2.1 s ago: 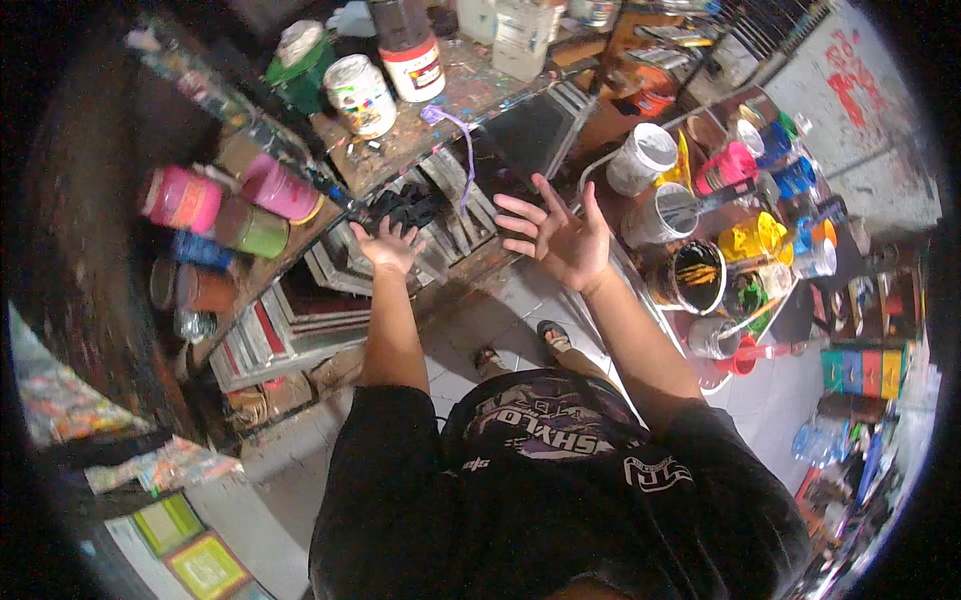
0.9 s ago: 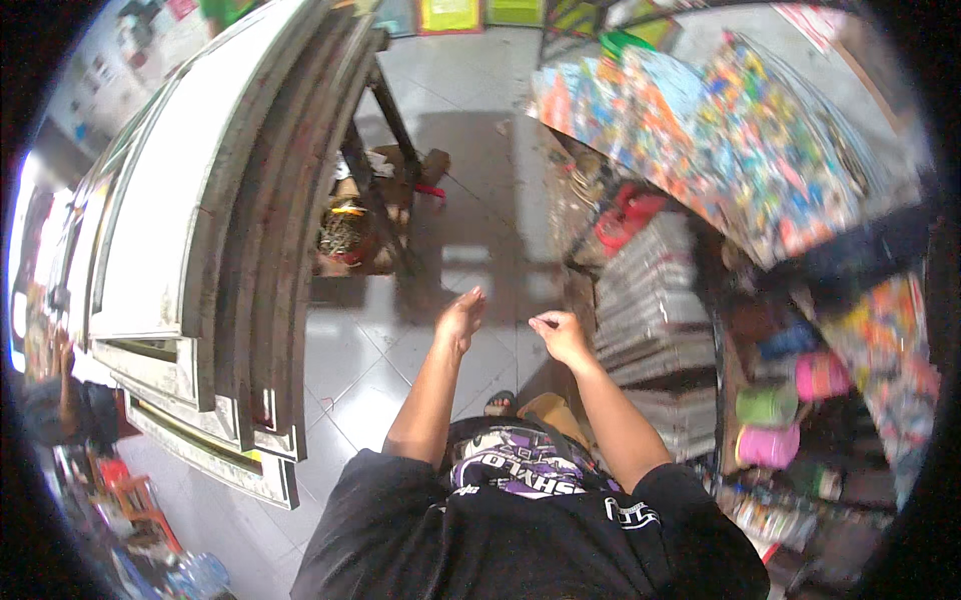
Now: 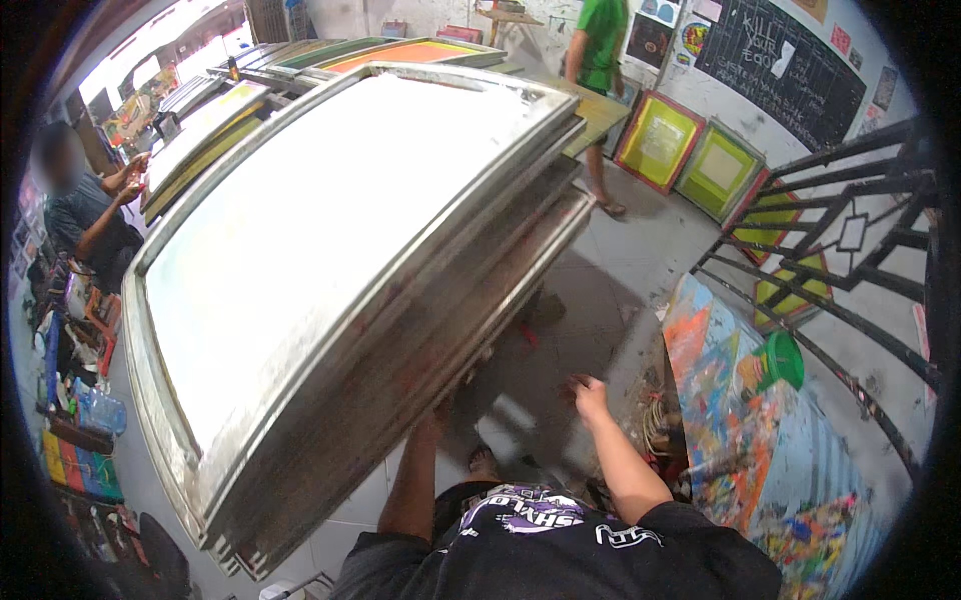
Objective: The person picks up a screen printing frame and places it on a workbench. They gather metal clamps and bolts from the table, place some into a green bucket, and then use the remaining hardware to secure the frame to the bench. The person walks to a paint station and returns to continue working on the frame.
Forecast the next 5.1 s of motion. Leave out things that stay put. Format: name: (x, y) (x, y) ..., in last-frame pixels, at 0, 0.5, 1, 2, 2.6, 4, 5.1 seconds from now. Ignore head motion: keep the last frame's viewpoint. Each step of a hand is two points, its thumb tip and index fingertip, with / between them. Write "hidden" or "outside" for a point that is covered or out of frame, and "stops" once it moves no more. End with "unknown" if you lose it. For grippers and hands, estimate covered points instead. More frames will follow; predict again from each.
pink and yellow screen printing frame: (402, 55) (402, 55) (402, 55) (402, 55) (402, 55) (421, 66) (422, 67)
left hand: (425, 389)/(435, 387) (397, 372)/(405, 368) (428, 424)/(412, 420) (617, 112)/(617, 115) (582, 84)/(577, 88) (482, 66)/(486, 68) (484, 62)/(479, 66)
right hand: (570, 378)/(566, 377) (605, 288)/(600, 289) (604, 215)/(597, 219) (651, 153)/(647, 158) (617, 105)/(614, 109) (408, 46)/(401, 44) (409, 44)/(404, 47)

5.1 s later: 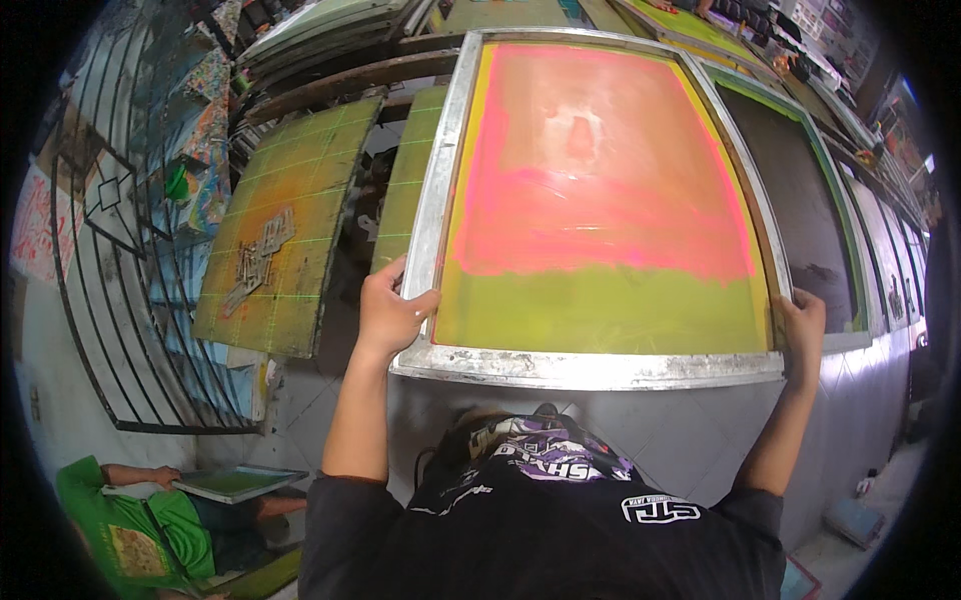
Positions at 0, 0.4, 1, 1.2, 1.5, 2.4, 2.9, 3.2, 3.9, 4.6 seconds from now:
pink and yellow screen printing frame: (598, 202) (512, 196) (335, 196) (336, 202) (333, 207) (332, 211) (330, 225) (329, 225) (230, 292) (220, 292)
left hand: (435, 294)/(432, 264) (336, 316)/(324, 281) (215, 302)/(212, 280) (215, 307)/(212, 285) (216, 308)/(211, 287) (217, 305)/(211, 286) (219, 306)/(214, 286) (217, 309)/(210, 288) (170, 420)/(158, 405) (165, 387)/(154, 369)
right hand: (781, 299)/(782, 293) (722, 302)/(731, 290) (442, 265)/(469, 256) (420, 264)/(450, 256) (415, 271)/(446, 265) (415, 278)/(446, 267) (429, 285)/(455, 274) (431, 289)/(467, 274) (322, 348)/(341, 321) (306, 350)/(332, 324)

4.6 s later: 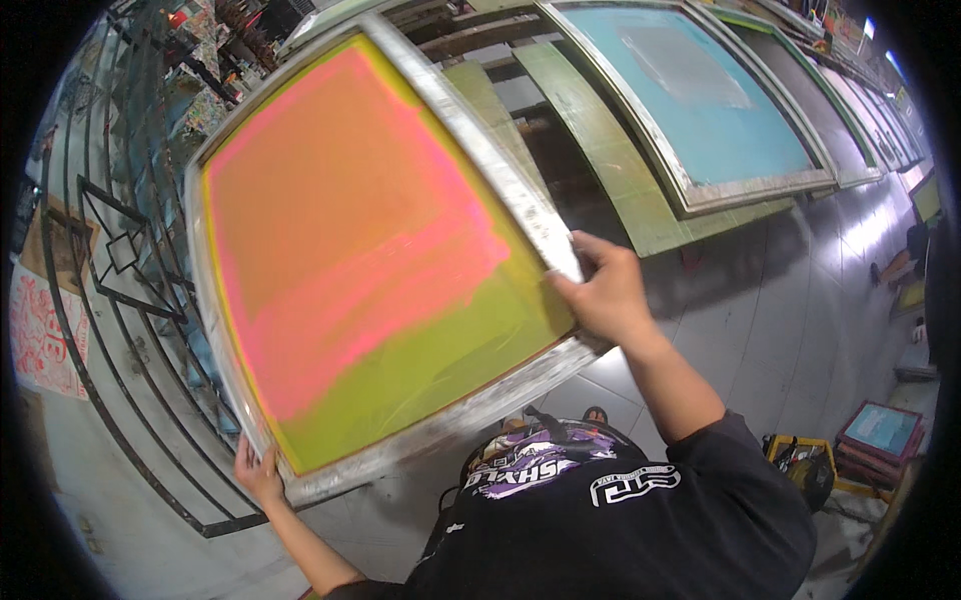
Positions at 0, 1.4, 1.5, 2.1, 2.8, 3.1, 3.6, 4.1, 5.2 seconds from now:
pink and yellow screen printing frame: (368, 262) (709, 137) (705, 145) (686, 136) (708, 132) (719, 132) (718, 108) stops
black and green screen printing frame: (803, 97) (803, 97) (803, 97) (803, 97) (803, 97) (803, 97) (803, 97) (803, 97) (821, 144)
left hand: (270, 445)/(245, 429) (619, 205)/(581, 178) (620, 213)/(579, 187) (609, 229)/(570, 209) (575, 240)/(532, 221) (569, 227)/(522, 207) (792, 220)/(791, 186) (847, 227)/(846, 203) (821, 164)/(806, 156)
right hand: (553, 273)/(569, 238) (835, 193)/(837, 182) (832, 193)/(834, 182) (813, 175)/(814, 164) (808, 178)/(813, 176) (817, 177)/(821, 163) (871, 268)/(868, 272) (877, 226)/(876, 225) (892, 200)/(892, 197)

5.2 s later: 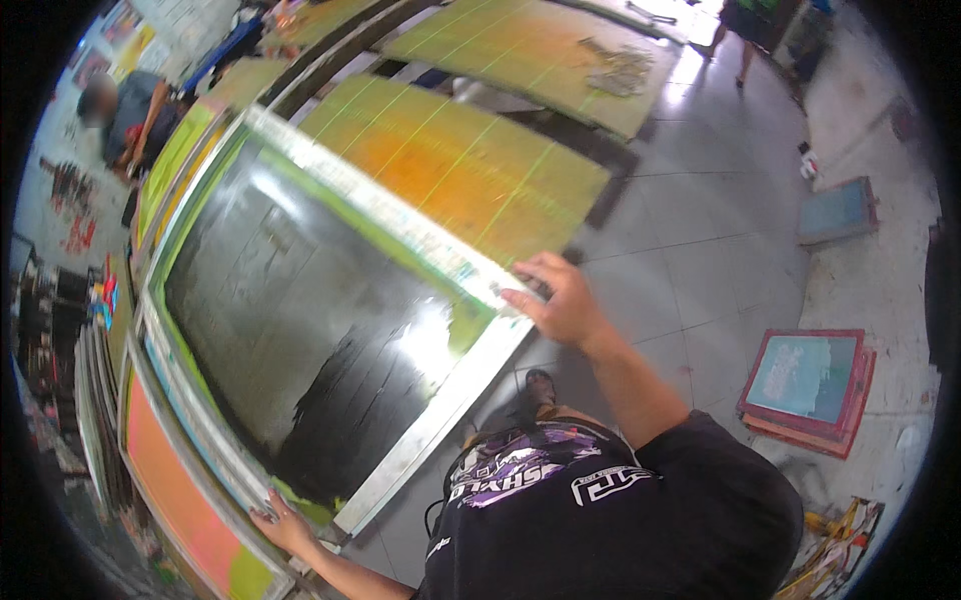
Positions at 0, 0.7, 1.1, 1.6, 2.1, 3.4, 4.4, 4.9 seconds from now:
black and green screen printing frame: (315, 330) (274, 305) (274, 305) (274, 305) (274, 305) (274, 305) (274, 305) hidden
left hand: (268, 490)/(251, 501) (428, 242)/(395, 219) (474, 227)/(468, 220) (561, 489)/(554, 490) outside outside outside/(211, 594) outside/(211, 595)
right hand: (509, 298)/(520, 269) (658, 212)/(660, 202) (657, 168)/(655, 161) (610, 289)/(595, 279) (503, 581)/(497, 576) outside (220, 596)/(200, 575) outside/(212, 581)

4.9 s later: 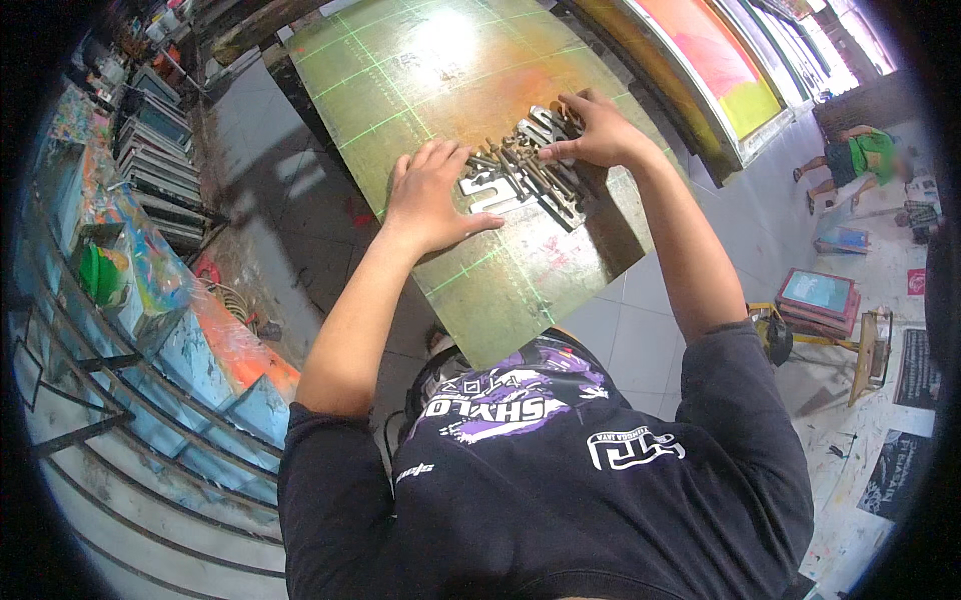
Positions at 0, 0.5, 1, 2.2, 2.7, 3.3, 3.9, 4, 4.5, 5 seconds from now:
stack of slotted metal plates: (541, 129) (542, 134) (542, 117) (435, 179) (472, 189) (477, 162) (305, 269) (319, 282) (392, 410) (342, 439)
left hand: (494, 221)/(463, 145) (494, 217)/(468, 154) (488, 216)/(462, 153) (412, 137)/(449, 143) (462, 142)/(487, 154) (465, 148)/(496, 134) (292, 247)/(297, 242) (308, 260)/(312, 254) (383, 360)/(408, 340) (329, 428)/(348, 393)
right hand: (543, 158)/(560, 99) (548, 168)/(553, 119) (553, 129)/(550, 99) (574, 227)/(590, 188) (613, 176)/(609, 153) (496, 192)/(506, 155) (573, 208)/(588, 176) (571, 225)/(585, 192) (413, 422)/(328, 368) (377, 455)/(305, 403)

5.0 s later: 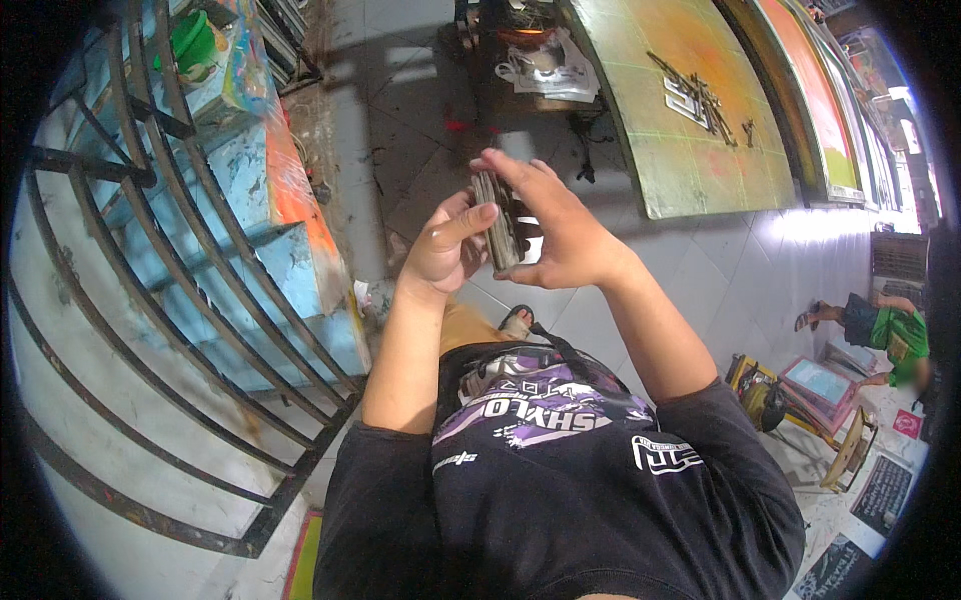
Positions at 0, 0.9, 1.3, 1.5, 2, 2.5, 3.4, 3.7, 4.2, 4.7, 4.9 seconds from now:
stack of slotted metal plates: (497, 220) (411, 94) (511, 104) (529, 109) (324, 159) (231, 168) (218, 33) (339, 15) outside outside outside
left hand: (489, 200)/(515, 183) (423, 107)/(431, 84) (531, 125)/(537, 99) (544, 139)/(542, 109) (304, 144)/(315, 141) (214, 158)/(234, 157) (214, 31)/(222, 22) (334, 13)/(347, 4) outside outside outside
right hand: (508, 270)/(494, 150) (400, 149)/(432, 80) (499, 146)/(520, 110) (512, 156)/(522, 114) (362, 149)/(368, 124) (270, 81)/(276, 69) (338, 15)/(346, 19) (409, 33)/(423, 35) (662, 147)/(717, 146) (668, 150)/(713, 155) (680, 154)/(710, 154)

